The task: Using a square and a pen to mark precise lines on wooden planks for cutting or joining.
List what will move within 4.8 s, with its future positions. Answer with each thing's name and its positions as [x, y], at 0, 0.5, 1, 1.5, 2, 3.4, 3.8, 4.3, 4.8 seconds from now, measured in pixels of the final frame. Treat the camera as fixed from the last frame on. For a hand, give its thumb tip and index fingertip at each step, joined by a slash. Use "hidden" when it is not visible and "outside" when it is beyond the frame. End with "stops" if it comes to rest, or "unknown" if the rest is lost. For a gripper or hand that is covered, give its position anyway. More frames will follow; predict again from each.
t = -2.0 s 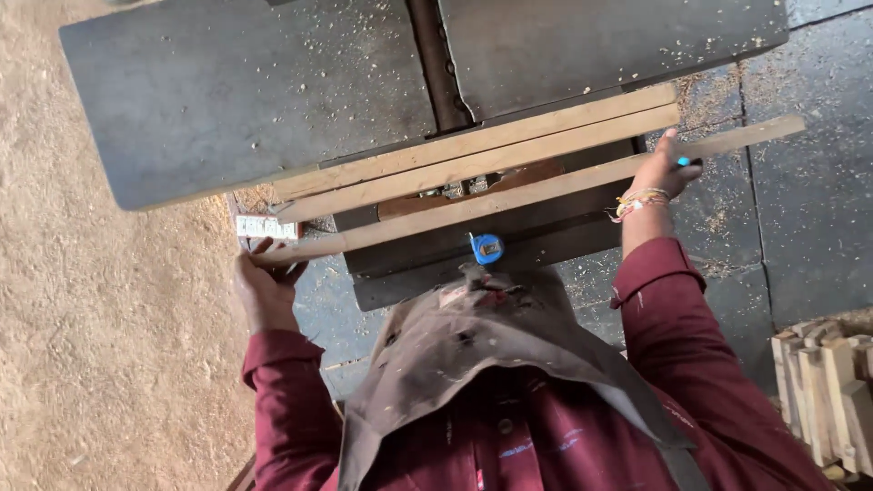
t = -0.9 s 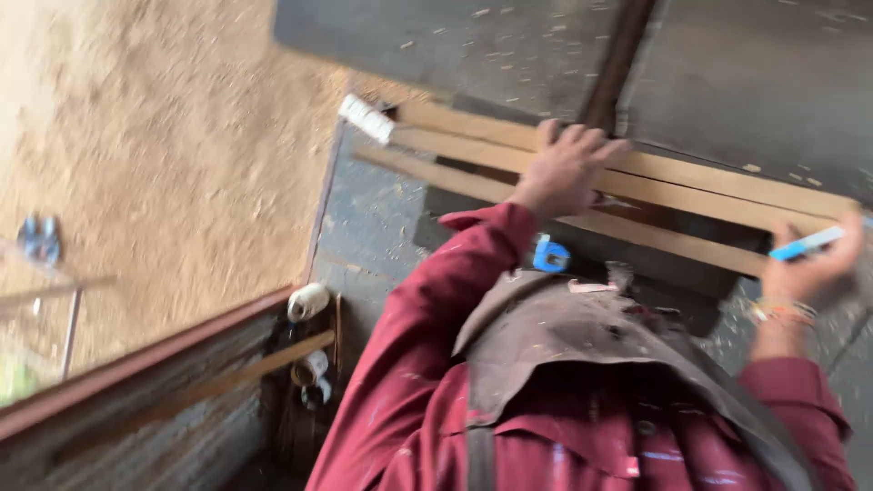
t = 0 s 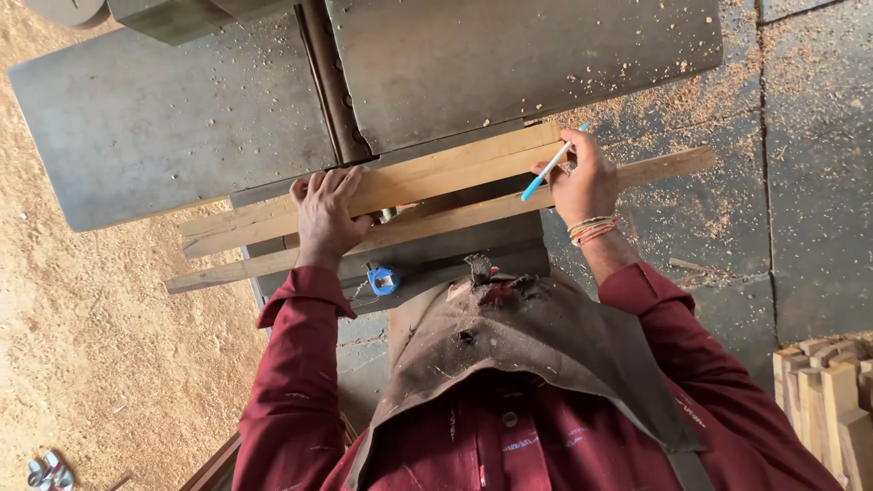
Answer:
long narrow wooden strip: [443, 221] [443, 221] [443, 221] [443, 221] [461, 210] [439, 224] [444, 227] [440, 221] [429, 221]
blue and white pen: [552, 164] [550, 171] [543, 154] [547, 152] [621, 188] [601, 173] [526, 219] [510, 177] [519, 168]
short light wooden plank: [385, 196] [385, 196] [382, 193] [385, 192] [398, 208] stops
left hand: [363, 219]/[362, 168] [365, 217]/[362, 165] [366, 216]/[365, 164] [367, 215]/[361, 163] [388, 222]/[364, 158] [393, 250]/[378, 192] [417, 251]/[398, 207] [441, 243]/[421, 190] [388, 248]/[352, 221]
right hand: [531, 166]/[565, 134] [529, 174]/[563, 136] [532, 160]/[564, 124] [535, 160]/[564, 125] [606, 161]/[611, 153] [585, 156]/[586, 142] [495, 229]/[510, 195] [504, 225]/[496, 156] [512, 212]/[502, 147]

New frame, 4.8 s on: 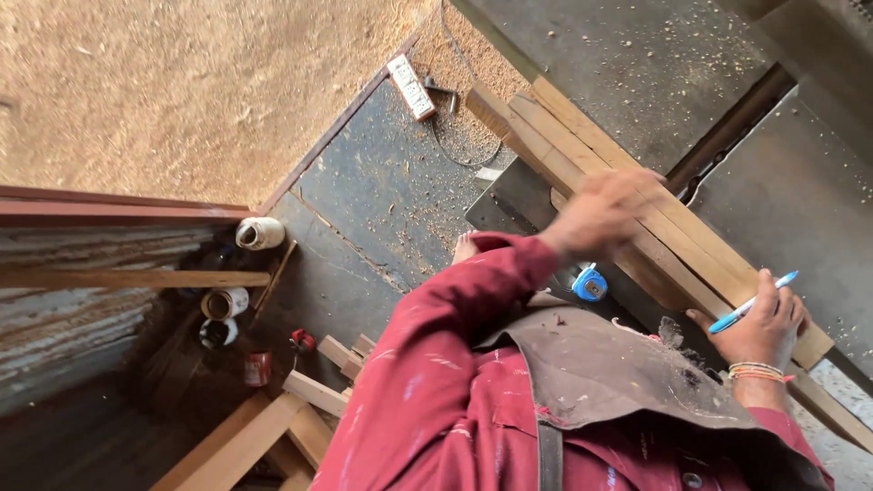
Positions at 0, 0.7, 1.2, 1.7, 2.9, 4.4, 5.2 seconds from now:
long narrow wooden strip: [652, 254] [661, 258] [666, 243] [671, 242] [671, 244] [711, 292] [724, 303]
blue and white pen: [752, 303] [767, 313] [767, 317] [774, 322] [771, 316] outside outside
left hand: [626, 238]/[651, 195] [498, 132]/[504, 135] [519, 105]/[506, 102] [516, 103]/[509, 101] [523, 103]/[502, 97] [697, 290]/[777, 238] [683, 291]/[757, 246]
right hand: [690, 315]/[766, 280] [703, 322]/[787, 287] [724, 319]/[779, 303] [730, 325]/[780, 310] [733, 318]/[781, 303] outside outside

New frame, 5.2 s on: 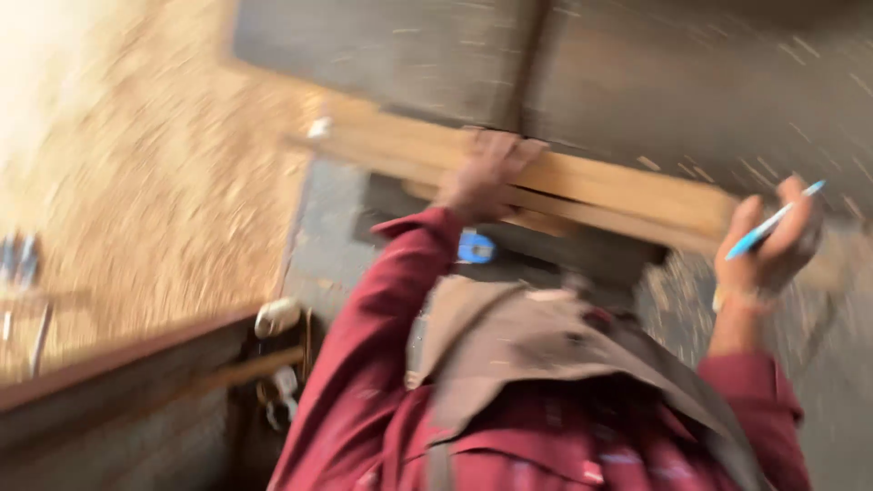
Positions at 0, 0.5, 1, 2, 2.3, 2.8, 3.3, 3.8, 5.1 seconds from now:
long narrow wooden strip: [566, 207] [514, 170] [513, 170] [519, 193] [521, 191] [600, 190] stops
blue and white pen: [773, 221] [587, 161] [589, 160] [647, 216] [740, 295] [575, 272] [542, 347] [840, 387] outside
left hand: [513, 214]/[539, 145] [517, 194]/[538, 127] [518, 190]/[538, 125] [514, 206]/[530, 129] [509, 209]/[524, 130] [494, 306]/[481, 276] [482, 383]/[477, 372] [543, 323]/[535, 307] unknown
right hand: [741, 219]/[776, 200] [555, 209]/[581, 133] [558, 205]/[581, 127] [630, 197]/[638, 175] [733, 266]/[717, 259] [549, 261]/[545, 252] [524, 353]/[511, 337] [828, 387]/[791, 369] outside

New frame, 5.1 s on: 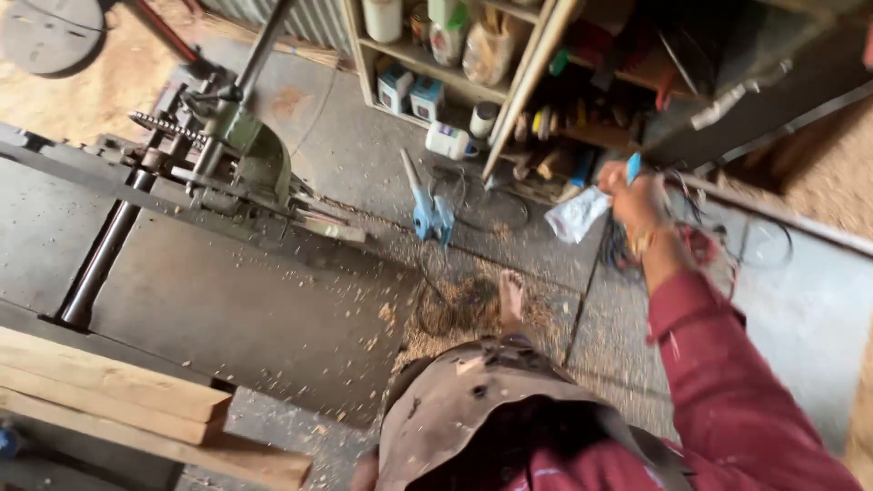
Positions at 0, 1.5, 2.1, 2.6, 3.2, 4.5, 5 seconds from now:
blue and white pen: [633, 170] outside outside outside outside [201, 480] outside
dark metal try square: hidden outside outside outside [196, 477] stops
right hand: [606, 176]/[603, 176] outside outside outside outside [195, 466]/[210, 448] outside

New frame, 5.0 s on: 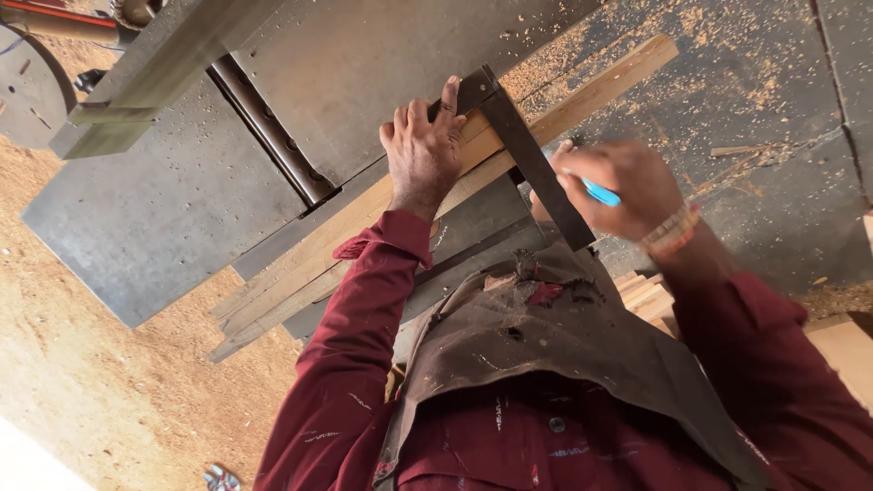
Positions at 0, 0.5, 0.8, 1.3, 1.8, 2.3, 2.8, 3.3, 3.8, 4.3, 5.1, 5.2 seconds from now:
blue and white pen: [592, 188] [567, 162] [535, 150] [538, 152] [583, 189] [526, 165] [517, 167] [521, 141] [571, 183] [507, 162] stops
dark metal try square: [518, 140] [511, 143] [507, 131] [510, 131] [514, 140] [495, 141] [492, 141] [493, 147] [496, 149] [483, 145] stops
left hand: [459, 120]/[453, 79] [462, 124]/[443, 83] [456, 115]/[448, 73] [455, 118]/[449, 76] [454, 118]/[448, 77] [449, 128]/[432, 87] [446, 124]/[433, 85] [445, 125]/[430, 87] [446, 124]/[428, 88] [444, 124]/[421, 93] stops
right hand: [558, 172]/[555, 164] [540, 175]/[548, 140] [509, 184]/[518, 130] [515, 170]/[521, 129] [549, 179]/[552, 167] [505, 188]/[511, 144] [500, 190]/[499, 150] [498, 145]/[499, 111] [545, 176]/[540, 155] [487, 189]/[489, 147] [487, 192]/[491, 152] [486, 183]/[492, 143]

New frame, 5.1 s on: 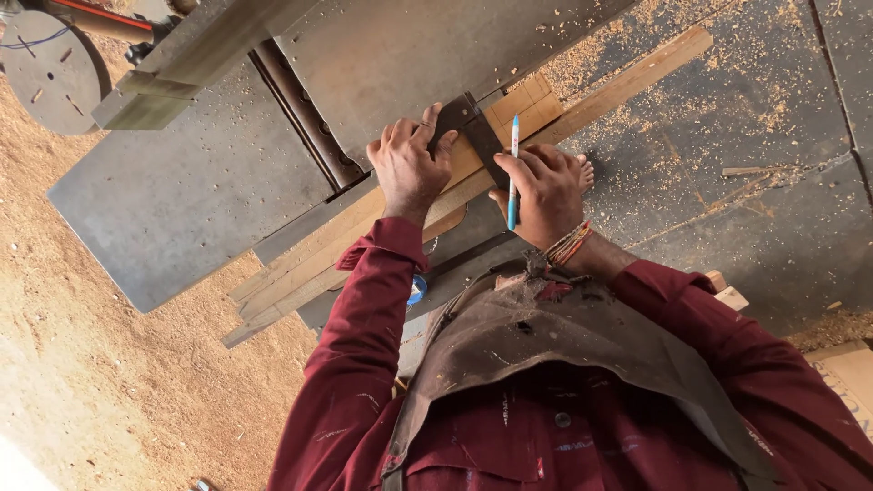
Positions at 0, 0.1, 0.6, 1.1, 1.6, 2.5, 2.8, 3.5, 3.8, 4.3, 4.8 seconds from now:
blue and white pen: [514, 172] [516, 169] [566, 201] [539, 205] [352, 262] [364, 267] [366, 269] [358, 312] [349, 315] stops
dark metal try square: [492, 153] [494, 153] [502, 161] [487, 163] [370, 311] [318, 276] [322, 278] [302, 292] [287, 305] stops
left hand: [456, 134]/[436, 107] [457, 134]/[436, 106] [458, 133]/[440, 102] [439, 147]/[410, 118] [399, 347]/[393, 327] [373, 313]/[373, 306] [364, 314]/[373, 303] [347, 321]/[358, 307] [361, 336]/[374, 343] [346, 323]/[310, 301] [354, 330]/[314, 302]
right hand: [493, 195]/[499, 156] [493, 187]/[501, 148] [533, 197]/[532, 181] [506, 237]/[529, 177] [383, 300]/[338, 274] [404, 298]/[341, 270] [406, 296]/[342, 273] [380, 326]/[347, 325] [372, 334]/[340, 328] [371, 336]/[345, 320] [371, 335]/[344, 320]

